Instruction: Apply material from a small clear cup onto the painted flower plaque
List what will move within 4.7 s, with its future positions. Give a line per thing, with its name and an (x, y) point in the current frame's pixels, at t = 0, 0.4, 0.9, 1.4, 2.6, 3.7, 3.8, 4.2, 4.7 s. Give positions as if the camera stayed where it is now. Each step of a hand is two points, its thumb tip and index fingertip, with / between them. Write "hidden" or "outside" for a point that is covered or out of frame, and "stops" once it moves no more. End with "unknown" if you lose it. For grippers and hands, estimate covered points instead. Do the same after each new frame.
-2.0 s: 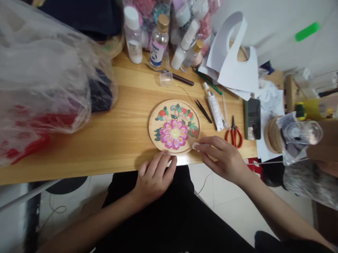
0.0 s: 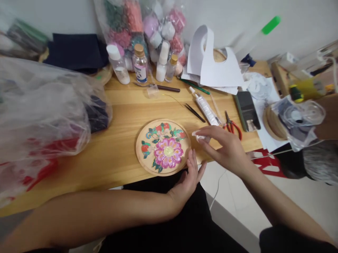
round wooden plaque with painted flower: (163, 147) (164, 149) (168, 149) stops
small crumpled white tissue wad: (197, 135) (189, 135) (188, 135) (188, 138) (188, 137) (188, 139) (187, 139) (189, 143) (188, 139)
left hand: (187, 171)/(198, 158) (194, 169)/(209, 164) (194, 167)/(210, 163) (192, 168)/(212, 163) (192, 173)/(205, 162) (194, 172)/(205, 162) (194, 173)/(204, 162) (193, 171)/(205, 160) (194, 174)/(205, 162)
right hand: (199, 139)/(195, 135) (194, 146)/(186, 137) (192, 144)/(183, 141) (192, 148)/(185, 147) (192, 139)/(186, 137) (191, 141)/(187, 141) (190, 142)/(187, 143) (191, 145)/(189, 147) (188, 142)/(188, 145)

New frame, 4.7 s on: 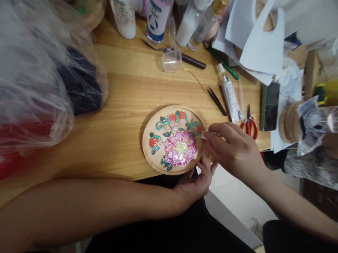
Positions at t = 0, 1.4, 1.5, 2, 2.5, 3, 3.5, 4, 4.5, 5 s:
right hand: (206, 139)/(203, 141) (211, 136)/(205, 133) (209, 136)/(204, 134) (209, 138)/(205, 135) (213, 141)/(208, 140) (217, 135)/(211, 134) (213, 134)/(205, 133) (211, 141)/(203, 140) (216, 147)/(205, 146) (208, 145)/(204, 145)

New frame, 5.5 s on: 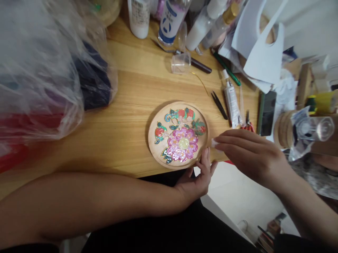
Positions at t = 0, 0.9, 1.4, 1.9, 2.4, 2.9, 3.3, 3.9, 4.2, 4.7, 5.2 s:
small crumpled white tissue wad: (214, 143) (236, 151) (249, 161) (265, 170) (269, 169) (302, 160) hidden hidden hidden hidden hidden
long white tissue piece: (286, 82) (286, 82) (286, 82) (286, 82) (286, 82) (286, 82) (293, 76) (299, 80) (320, 99) (275, 104) (261, 100)
left hand: (200, 166)/(211, 155) (200, 171)/(212, 158) (202, 169)/(217, 160) (204, 170)/(214, 159) (197, 167)/(212, 157) (198, 165)/(213, 157) (204, 167)/(219, 160) (207, 169)/(220, 161) (201, 168)/(217, 160) (198, 167)/(213, 159) (197, 166)/(212, 158)
right hand: (223, 151)/(213, 149) (236, 150)/(234, 150) (252, 163)/(241, 150) (273, 174)/(252, 159) (274, 169)/(264, 160) (315, 164)/(296, 152) (297, 74)/(293, 71) (297, 76)/(303, 79) (329, 93)/(322, 97) (270, 103)/(270, 100) (255, 105)/(249, 99)

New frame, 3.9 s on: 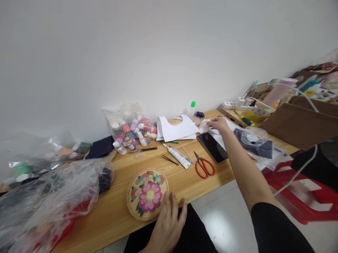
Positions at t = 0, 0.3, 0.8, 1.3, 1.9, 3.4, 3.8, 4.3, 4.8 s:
long white tissue piece: (204, 126) (205, 133) (191, 145) (191, 144) (191, 147) (168, 156) (118, 169) (113, 173) (113, 173)
left hand: (182, 215)/(184, 200) (181, 217)/(183, 200) (181, 218)/(183, 201) (181, 218)/(183, 200) (183, 218)/(184, 200) (183, 216)/(183, 199) (186, 215)/(183, 199) (169, 213)/(171, 201) (135, 158)/(137, 155)
right hand: (205, 124)/(208, 124) (207, 129)/(213, 129) (195, 144)/(196, 142) (197, 146)/(193, 145) (199, 152)/(193, 149) (178, 155)/(170, 149) (131, 166)/(126, 163) (146, 153)/(146, 150) (149, 152)/(150, 153)

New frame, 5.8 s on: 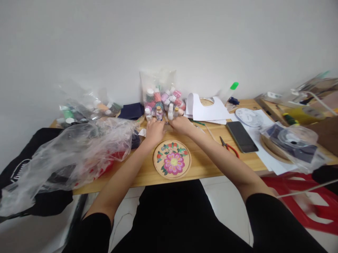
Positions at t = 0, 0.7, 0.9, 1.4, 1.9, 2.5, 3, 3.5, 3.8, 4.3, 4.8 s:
small clear plastic cup with hinged lid: (165, 126) (164, 136) (167, 154) (170, 187) (171, 187) (171, 179) (172, 173) (172, 175) (167, 176) (162, 174) (164, 172)
thin gold wire: hidden hidden (174, 151) (176, 187) (179, 187) (195, 200) (193, 188) (188, 194) (179, 187) (177, 184) (179, 177)
left hand: (164, 130)/(165, 126) (166, 140)/(165, 132) (168, 160)/(165, 150) (173, 194)/(173, 186) (174, 190)/(174, 183) (178, 181)/(177, 183) (180, 175)/(178, 174) (179, 176)/(178, 174) (174, 176)/(173, 173) (169, 182)/(165, 169) (170, 179)/(165, 164)
right hand: (173, 125)/(172, 125) (174, 132)/(175, 135) (176, 150)/(178, 155) (181, 187)/(185, 194) (184, 188)/(179, 192) (178, 187)/(179, 180) (181, 174)/(180, 175) (180, 182)/(179, 179) (179, 185)/(174, 178) (175, 180)/(172, 180) (181, 178)/(179, 178)

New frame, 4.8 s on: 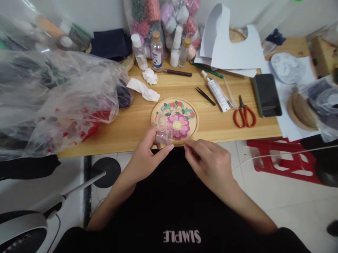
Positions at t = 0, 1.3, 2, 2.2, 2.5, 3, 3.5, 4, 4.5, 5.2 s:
small clear plastic cup with hinged lid: (164, 138) (175, 124) (177, 123) (176, 123) (177, 122) (160, 117) (158, 118) (163, 104) (181, 97) (180, 101)
thin gold wire: (184, 144) (197, 133) (199, 132) (199, 132) (199, 132) (198, 132) (198, 133) (199, 121) (201, 118) (188, 111)
left hand: (172, 146)/(166, 128) (180, 132)/(181, 112) (180, 131)/(176, 116) (180, 130)/(176, 116) (180, 130)/(179, 116) (163, 125)/(155, 110) (161, 126)/(153, 112) (165, 110)/(162, 99) (179, 105)/(182, 89) (181, 109)/(176, 95)
right hand: (187, 146)/(184, 145) (201, 135)/(195, 136) (202, 135)/(197, 136) (202, 135)/(197, 136) (202, 135)/(196, 136) (199, 133)/(197, 136) (197, 132)/(196, 134) (197, 123)/(197, 125) (202, 119)/(201, 121) (189, 113)/(187, 113)

